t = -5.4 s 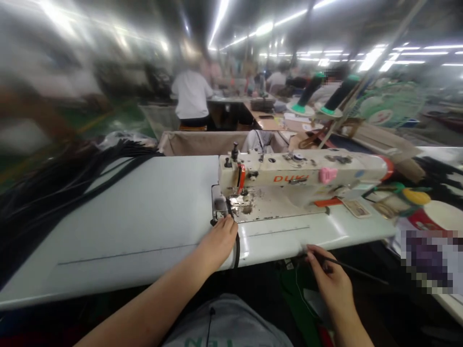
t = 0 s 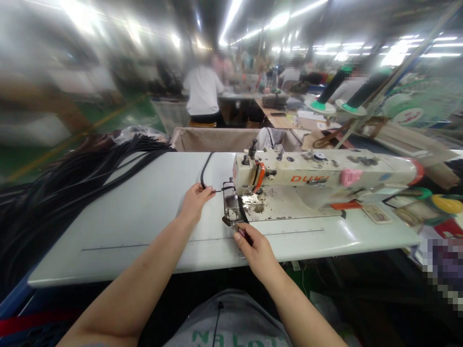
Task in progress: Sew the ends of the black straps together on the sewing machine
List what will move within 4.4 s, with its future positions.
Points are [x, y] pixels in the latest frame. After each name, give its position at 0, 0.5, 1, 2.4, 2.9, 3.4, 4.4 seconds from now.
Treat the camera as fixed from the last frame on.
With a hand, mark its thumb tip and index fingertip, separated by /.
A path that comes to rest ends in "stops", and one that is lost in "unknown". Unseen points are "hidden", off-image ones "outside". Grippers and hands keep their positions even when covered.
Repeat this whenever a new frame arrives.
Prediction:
small thread snips: [242, 231] [218, 222] [220, 222] [249, 235] [250, 236] [247, 237] [258, 238]
long black strap: [203, 173] [183, 188] [175, 192] [24, 250] [21, 278] [111, 187] hidden
long black strap: [244, 215] [243, 219] [243, 219] [239, 201] [239, 204] [241, 209] [244, 224]
left hand: [214, 185]/[208, 188] [197, 214]/[193, 214] [188, 227]/[184, 227] outside outside [90, 230]/[90, 215] [245, 230]/[245, 213]
right hand: [236, 231]/[233, 229] [216, 215]/[212, 227] [214, 223]/[217, 227] [249, 232]/[246, 218] [249, 232]/[247, 219] [249, 235]/[247, 220] [252, 233]/[249, 226]

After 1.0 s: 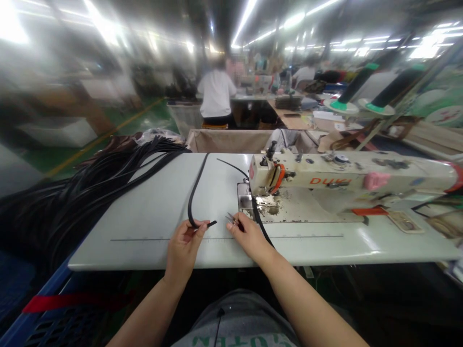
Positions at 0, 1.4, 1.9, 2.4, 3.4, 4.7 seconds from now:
small thread snips: [235, 222] [263, 236] [264, 238] [261, 239] [273, 240] [278, 244]
long black strap: [193, 191] [64, 237] [62, 262] [136, 184] hidden hidden
long black strap: [260, 222] [253, 202] [253, 205] [255, 210] [260, 225] [250, 183]
left hand: [205, 225]/[201, 225] outside [2, 293]/outside [119, 223]/[118, 209] [259, 232]/[259, 214] [257, 219]/[255, 206]
right hand: [229, 222]/[232, 227] [263, 233]/[259, 219] [263, 234]/[260, 220] [263, 237]/[260, 221] [267, 235]/[263, 228] [270, 236]/[265, 235]

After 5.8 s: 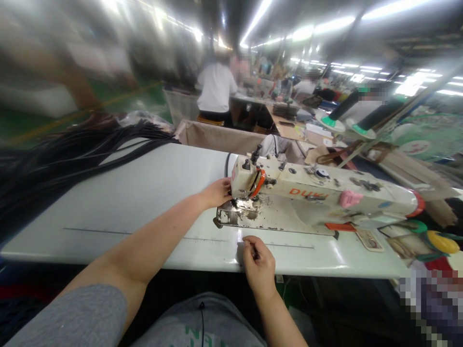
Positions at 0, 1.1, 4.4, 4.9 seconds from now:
small thread snips: [254, 252] [253, 253] outside outside
long black strap: [227, 166] [211, 173] hidden hidden
left hand: [233, 196]/[237, 192] [226, 206]/[228, 205] unknown
right hand: [247, 243]/[243, 242] [248, 244]/[242, 242] outside outside

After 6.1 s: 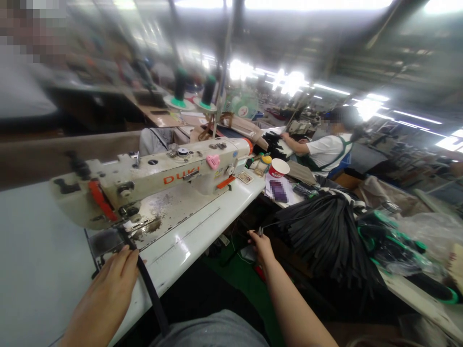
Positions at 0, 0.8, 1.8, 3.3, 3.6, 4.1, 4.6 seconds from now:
small thread snips: [260, 232] [253, 221] hidden [149, 253] [147, 253] [152, 250] [105, 280]
long black strap: [148, 284] [126, 250] [78, 199] [100, 207] [97, 206] [70, 190] outside
long black strap: [273, 225] [246, 227] [218, 217] [129, 242] [129, 242] [125, 244] [112, 248]
left hand: [133, 269]/[136, 252] [131, 262]/[143, 248] [109, 256]/[131, 239] [113, 211]/[114, 202] [110, 210]/[113, 201] [90, 204]/[90, 208] [21, 251]/[13, 262]
right hand: [250, 227]/[252, 231] [241, 220]/[241, 221] [209, 239]/[212, 244] [142, 257]/[138, 246] [141, 256]/[136, 245] [141, 252]/[139, 241] [99, 272]/[100, 287]

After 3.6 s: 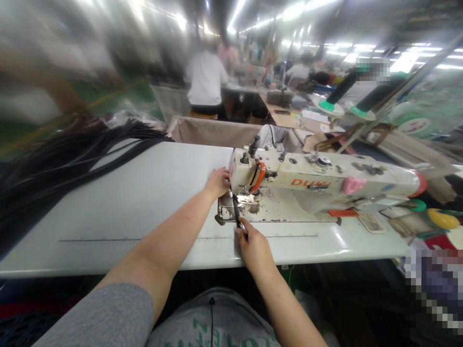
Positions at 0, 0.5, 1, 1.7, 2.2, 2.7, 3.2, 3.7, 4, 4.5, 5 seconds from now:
small thread snips: [243, 229] [251, 231] [226, 230] [200, 218] hidden hidden hidden hidden hidden [242, 237] [254, 232]
long black strap: [229, 175] [224, 159] [194, 168] [165, 186] [169, 187] [109, 177] [48, 221] outside [61, 191] [98, 173] hidden
long black strap: [237, 212] [238, 213] [236, 212] [235, 214] [235, 205] [233, 204] [234, 203] [234, 204] [234, 205] [235, 212] [235, 226]
left hand: [232, 182]/[236, 176] [227, 172]/[226, 175] [204, 185]/[198, 187] [179, 219]/[176, 217] [160, 221]/[165, 221] [56, 211]/[62, 205] unknown
right hand: [240, 229]/[238, 217] [245, 227]/[244, 217] [228, 224]/[221, 232] [200, 210]/[198, 223] [239, 229]/[237, 213] [241, 232]/[240, 217] [239, 229]/[241, 215] [240, 229]/[241, 215] [240, 231]/[240, 217] [239, 231]/[240, 218] [243, 227]/[244, 224]

